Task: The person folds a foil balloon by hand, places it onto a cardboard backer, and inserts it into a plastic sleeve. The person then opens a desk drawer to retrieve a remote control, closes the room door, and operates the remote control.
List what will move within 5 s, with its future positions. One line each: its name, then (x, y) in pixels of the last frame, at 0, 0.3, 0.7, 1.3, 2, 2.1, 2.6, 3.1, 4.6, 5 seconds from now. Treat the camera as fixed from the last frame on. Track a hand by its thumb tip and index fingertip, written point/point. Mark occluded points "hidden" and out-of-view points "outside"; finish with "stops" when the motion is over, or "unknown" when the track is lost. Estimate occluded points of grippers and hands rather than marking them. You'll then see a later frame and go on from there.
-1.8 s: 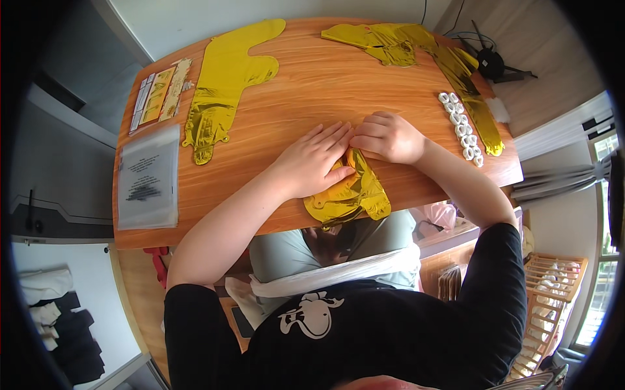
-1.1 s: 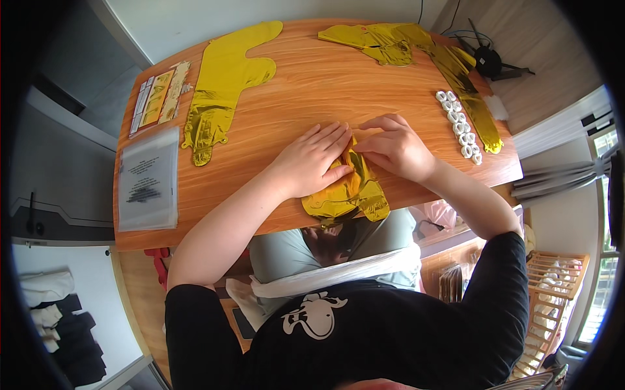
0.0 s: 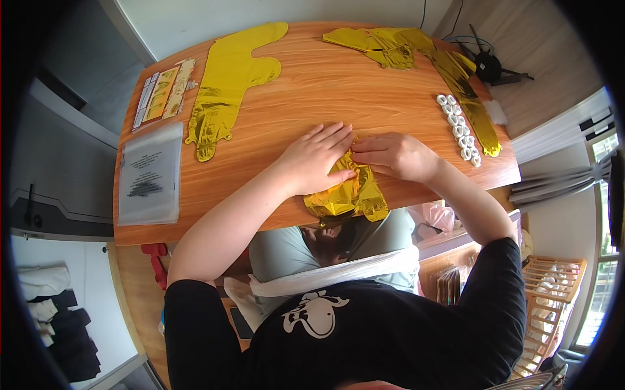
gold foil balloon: (349, 187) (348, 188) (349, 186) (349, 186) (342, 181) (342, 181) (332, 175) (336, 180) (335, 182) (334, 187)
right hand: (374, 168)/(360, 158) (376, 170)/(363, 160) (369, 169)/(362, 162) (372, 169)/(359, 161) (376, 180)/(355, 164) (375, 178)/(353, 163) (368, 174)/(349, 160) (373, 173)/(355, 164) (352, 159)/(352, 151) (356, 177)/(352, 171)

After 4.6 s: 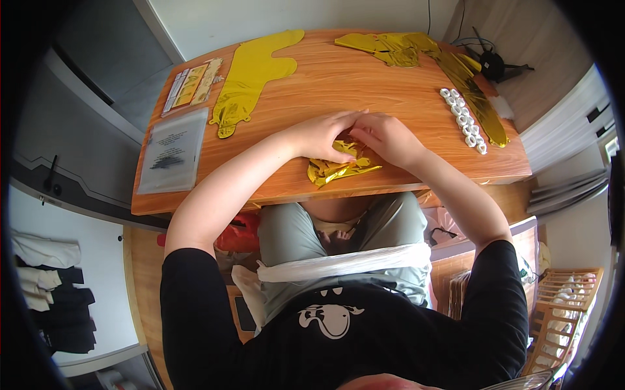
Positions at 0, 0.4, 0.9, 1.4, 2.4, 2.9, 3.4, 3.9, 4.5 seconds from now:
gold foil balloon: (342, 163) (342, 168) (349, 175) (349, 177) (353, 166) (337, 164) (336, 163) (335, 163) (339, 155)
left hand: (354, 158)/(368, 112) (352, 163)/(358, 124) (355, 166)/(359, 124) (351, 164)/(364, 130) (347, 155)/(352, 128) (323, 161)/(335, 121) (304, 183)/(323, 132) (308, 179)/(326, 130) (337, 204)/(345, 167)
right hand: (358, 141)/(358, 134) (362, 157)/(358, 152) (364, 158)/(358, 152) (369, 183)/(362, 158) (361, 162)/(362, 162) (352, 147)/(352, 144) (349, 145)/(351, 143) (349, 144)/(354, 142) (354, 150)/(355, 133)

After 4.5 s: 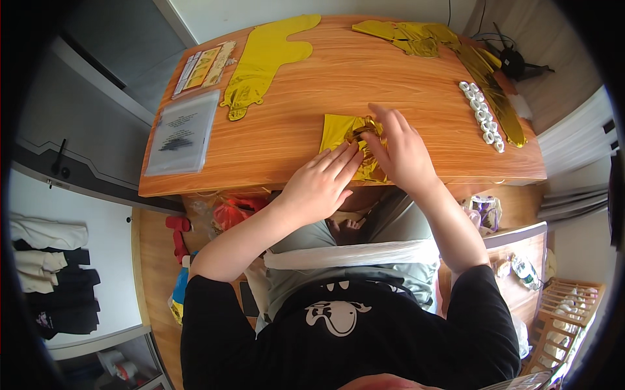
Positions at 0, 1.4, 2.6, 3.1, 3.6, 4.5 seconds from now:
left hand: (349, 192)/(358, 155) (345, 141)/(365, 122) (347, 148)/(364, 111) (326, 145)/(310, 127) (333, 141)/(322, 110) (331, 146)/(320, 109)
right hand: (369, 138)/(371, 120) (367, 166)/(362, 153) (369, 149)/(364, 136) (369, 143)/(367, 134) (371, 128)/(371, 131) (362, 159)/(351, 139)

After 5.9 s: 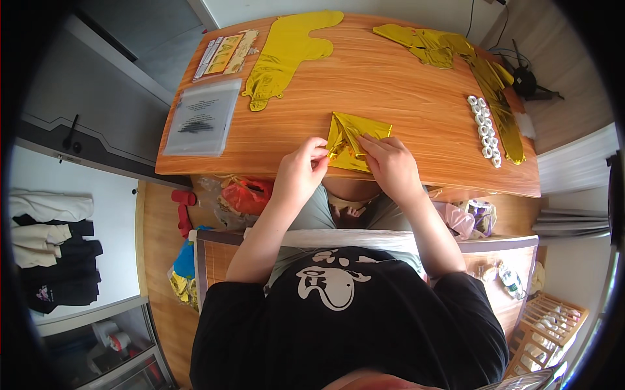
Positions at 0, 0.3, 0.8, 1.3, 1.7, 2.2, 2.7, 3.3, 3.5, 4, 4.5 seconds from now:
left hand: (327, 159)/(322, 144) (327, 163)/(330, 153) (324, 181)/(334, 165) (330, 193)/(329, 170) (320, 137)/(323, 121) (353, 163)/(363, 121) (354, 157)/(359, 109) (351, 149)/(379, 124) (353, 144)/(379, 119) (360, 132)/(372, 108) (352, 144)/(377, 122)
right hand: (369, 155)/(362, 137) (368, 157)/(361, 138) (342, 153)/(359, 146) (336, 149)/(356, 145) (340, 146)/(357, 142) (354, 153)/(364, 143) (371, 164)/(367, 150) (379, 145)/(377, 136) (387, 146)/(396, 129) (381, 140)/(379, 130) (386, 144)/(385, 134)

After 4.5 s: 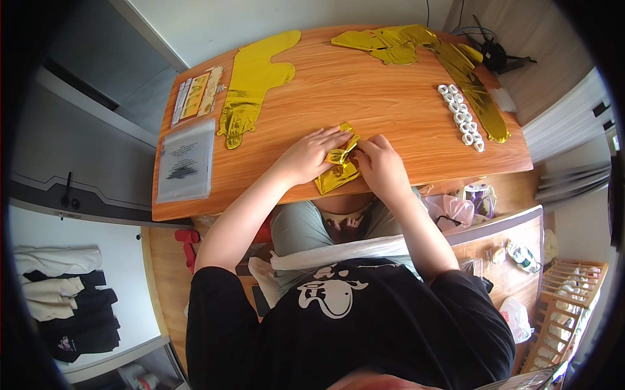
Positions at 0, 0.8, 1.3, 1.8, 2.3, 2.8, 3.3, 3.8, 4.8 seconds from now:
right hand: (363, 155)/(360, 146) (372, 161)/(375, 152) (375, 185)/(369, 167) (378, 168)/(381, 159) (380, 168)/(384, 158) (376, 172)/(371, 162) (358, 182)/(360, 161) (359, 182)/(357, 158) (355, 189)/(352, 164)

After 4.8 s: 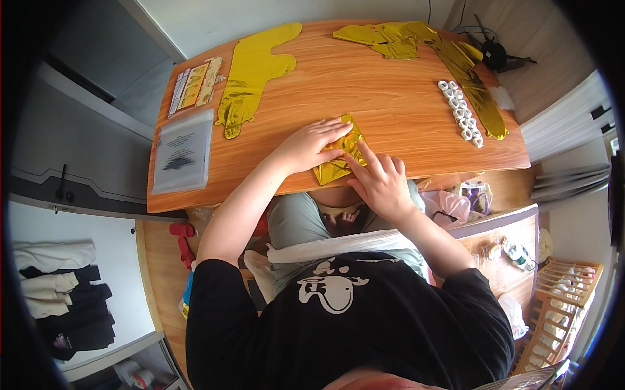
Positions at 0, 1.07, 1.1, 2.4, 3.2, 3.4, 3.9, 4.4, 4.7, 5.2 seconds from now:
gold foil balloon: (340, 151) (351, 163) (350, 162) (408, 137) (368, 97) (370, 96) (368, 97) (368, 98) (366, 99) (375, 96)
cardboard backer card: (195, 85) (196, 84) (195, 83) (309, 123) (349, 139) (349, 139) (348, 140) (350, 141) (347, 147) (347, 147)
left hand: (341, 153)/(352, 127) (224, 84)/(222, 74) (223, 84)/(221, 74) (270, 128)/(274, 118) (316, 128)/(315, 124) (316, 131)/(314, 124) (313, 134)/(310, 125) (315, 136)/(311, 126) (286, 152)/(285, 148) (251, 216)/(248, 215)
right hand: (353, 181)/(351, 155) (376, 186)/(370, 174) (376, 186)/(370, 174) (429, 154)/(431, 153) (384, 114)/(380, 113) (386, 114)/(381, 112) (385, 113)/(382, 113) (386, 115)/(382, 114) (384, 116)/(380, 114) (392, 115)/(384, 107)

